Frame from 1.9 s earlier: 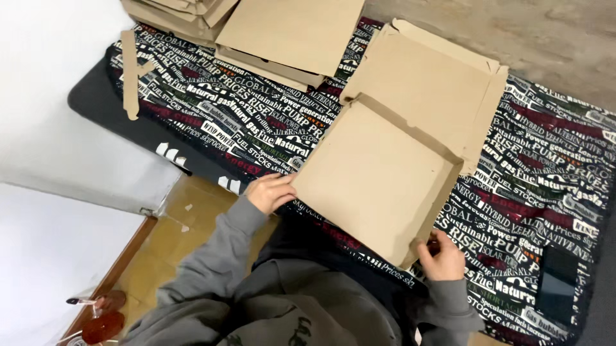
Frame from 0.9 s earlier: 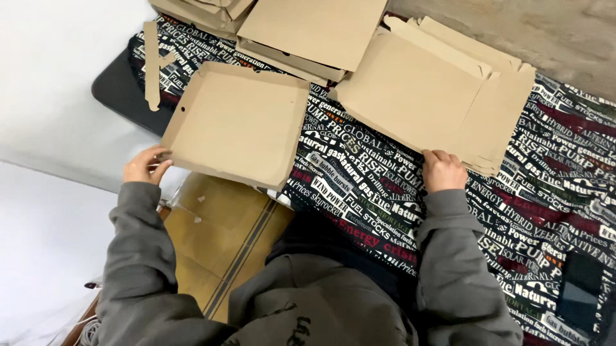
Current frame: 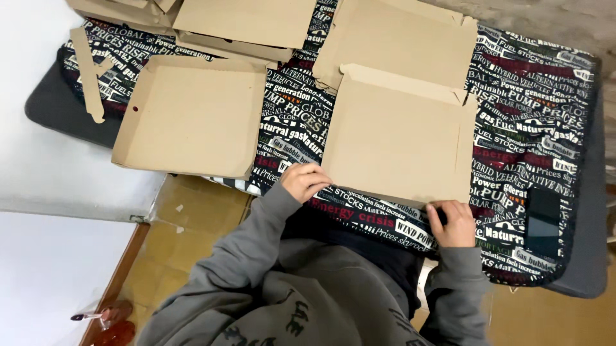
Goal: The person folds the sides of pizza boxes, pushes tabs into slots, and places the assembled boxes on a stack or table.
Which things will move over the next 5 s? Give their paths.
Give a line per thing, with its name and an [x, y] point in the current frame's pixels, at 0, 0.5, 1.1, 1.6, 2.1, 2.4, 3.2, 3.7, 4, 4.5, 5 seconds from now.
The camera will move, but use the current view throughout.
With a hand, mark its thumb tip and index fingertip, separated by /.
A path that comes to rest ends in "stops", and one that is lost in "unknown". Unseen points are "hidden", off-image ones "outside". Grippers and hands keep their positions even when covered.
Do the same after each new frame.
brown cardboard pizza box base: [399, 136] [399, 139] [384, 192] [380, 194] [375, 194] [374, 191] [370, 189] [383, 170] [397, 184] [353, 146] [390, 170]
left hand: [328, 183]/[330, 184] [334, 186]/[335, 184] [302, 220]/[308, 219] [301, 227]/[305, 226] [301, 226]/[304, 225] [302, 224]/[304, 224] [303, 223]/[304, 222] [327, 222]/[324, 224] [334, 253]/[342, 252] [376, 233]/[377, 222] [291, 201]/[306, 187]
right hand: [428, 207]/[433, 206] [414, 212]/[419, 207] [471, 154]/[472, 154] [466, 151]/[465, 145] [457, 157]/[451, 151] [455, 155]/[450, 152] [456, 155]/[450, 151] [489, 170]/[493, 162] [529, 244]/[510, 236] [382, 215]/[403, 196] [449, 213]/[460, 187]

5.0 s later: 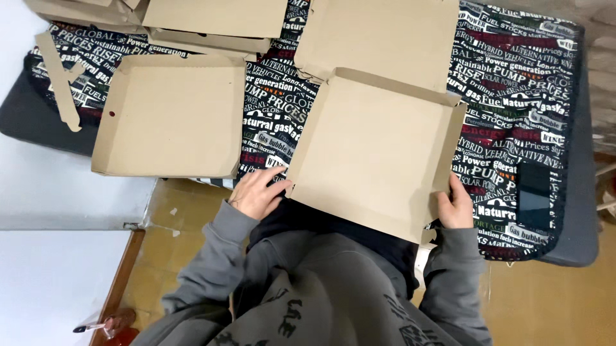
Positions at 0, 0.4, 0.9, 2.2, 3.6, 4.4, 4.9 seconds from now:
brown cardboard pizza box lid with finger hole: [173, 116] [173, 116] [173, 116] [173, 116] [320, 76] [367, 150] [339, 141]
brown cardboard pizza box base: [375, 154] [374, 150] [376, 144] [351, 143] [378, 174] hidden hidden
left hand: [276, 193]/[291, 178] [291, 195]/[291, 191] [289, 188]/[291, 187] [279, 193]/[283, 192] [199, 218]/[204, 194] [287, 203]/[272, 198] [270, 188]/[252, 169]
right hand: [437, 192]/[445, 165] [396, 203]/[409, 178] [392, 212]/[387, 205] [453, 168]/[455, 160] [443, 187]/[434, 173] [427, 215]/[427, 200] [396, 198]/[412, 176]

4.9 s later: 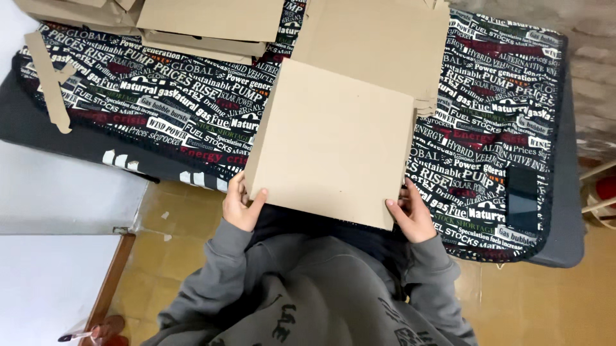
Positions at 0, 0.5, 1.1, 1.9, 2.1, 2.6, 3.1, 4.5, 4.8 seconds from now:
brown cardboard pizza box lid with finger hole: [333, 144] [332, 153] [340, 150] [307, 179] [306, 182] [297, 187] [310, 193] [349, 167] [338, 167]
left hand: [264, 190]/[245, 172] [271, 206]/[250, 181] [276, 203]/[262, 170] [200, 124]/[221, 116] [204, 150]/[220, 124] [217, 159]/[236, 145] [216, 144]/[227, 124] [276, 208]/[267, 167] [245, 199]/[259, 155]
right hand: [389, 201]/[405, 180] [388, 188]/[399, 182] [404, 188]/[408, 172] [394, 205]/[392, 181] [394, 204]/[390, 180] [388, 200]/[386, 178] [391, 191]/[387, 174] [425, 139]/[440, 123] [415, 133]/[424, 119]

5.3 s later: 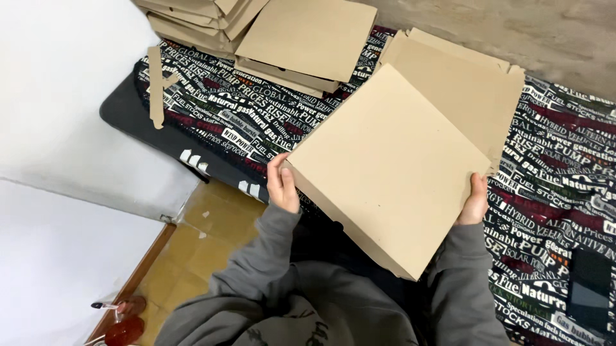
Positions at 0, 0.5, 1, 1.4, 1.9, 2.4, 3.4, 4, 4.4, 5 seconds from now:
brown cardboard pizza box lid with finger hole: [390, 168] [392, 161] [386, 144] [388, 139] [393, 141] [393, 149] [332, 64] [319, 46] [302, 10] [310, 17]
brown cardboard pizza box lid with finger hole: [457, 91] [457, 91] [457, 91] [457, 91] [457, 91] [457, 91] [457, 91] [457, 91] [457, 91] [443, 89]
left hand: [282, 168]/[284, 154] [287, 163]/[288, 162] [284, 149]/[283, 150] [287, 144]/[284, 148] [292, 152]/[292, 151] [299, 157]/[303, 144] [260, 93]/[246, 81] [293, 88]/[300, 71] [276, 63]/[277, 47] [278, 59]/[282, 39]
right hand: [472, 163]/[482, 157] [475, 159]/[487, 155] [470, 151]/[481, 144] [472, 151]/[482, 144] [479, 159]/[483, 146] [477, 159]/[476, 149] [377, 64]/[396, 51] [381, 51]/[387, 49] [390, 92]/[395, 81] [443, 157]/[447, 145]

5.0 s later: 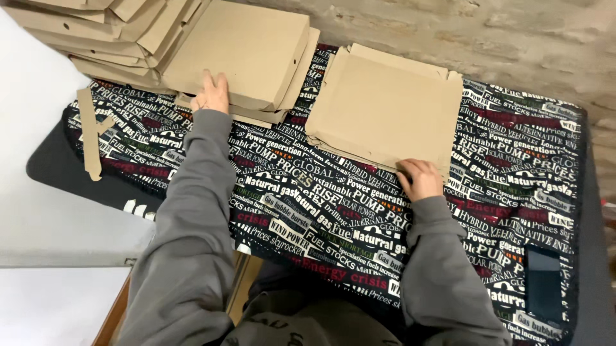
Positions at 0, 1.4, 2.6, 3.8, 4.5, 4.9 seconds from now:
brown cardboard pizza box lid with finger hole: [385, 111] [382, 148] [389, 174] [355, 217] [362, 218] [363, 218]
left hand: [216, 95]/[218, 74] [311, 170]/[312, 169] [315, 198]/[314, 194] [279, 246]/[279, 244] stops
right hand: [398, 173]/[400, 161] [419, 201]/[409, 188] [428, 232]/[431, 217] [432, 184]/[437, 181] [439, 178]/[443, 171] [454, 171]/[447, 177]

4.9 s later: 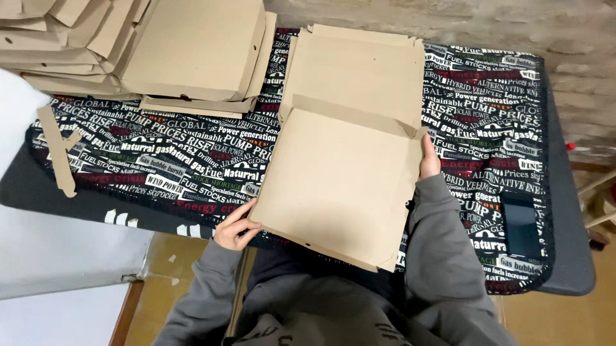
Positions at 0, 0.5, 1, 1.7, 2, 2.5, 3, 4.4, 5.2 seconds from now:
brown cardboard pizza box lid with finger hole: [337, 183] [339, 179] [334, 186] [284, 144] [195, 167] [171, 171] stops
brown cardboard pizza box base: [356, 75] [356, 75] [356, 75] [356, 75] [356, 75] [356, 75] [356, 84] [352, 127] [349, 167]
left hand: [261, 225]/[261, 225] [264, 224]/[262, 223] [263, 224]/[262, 223] [263, 250]/[263, 254] [239, 238]/[242, 249] [252, 191]/[239, 186] [285, 123]/[285, 117] [303, 171]/[303, 169] [288, 214]/[288, 212]
right hand: [419, 126]/[416, 135] [421, 132]/[413, 134] [418, 133]/[405, 127] [414, 137]/[409, 134] [409, 140]/[405, 140] [407, 142]/[402, 139] [410, 143]/[405, 137] [398, 170]/[401, 167] [444, 226]/[448, 213]

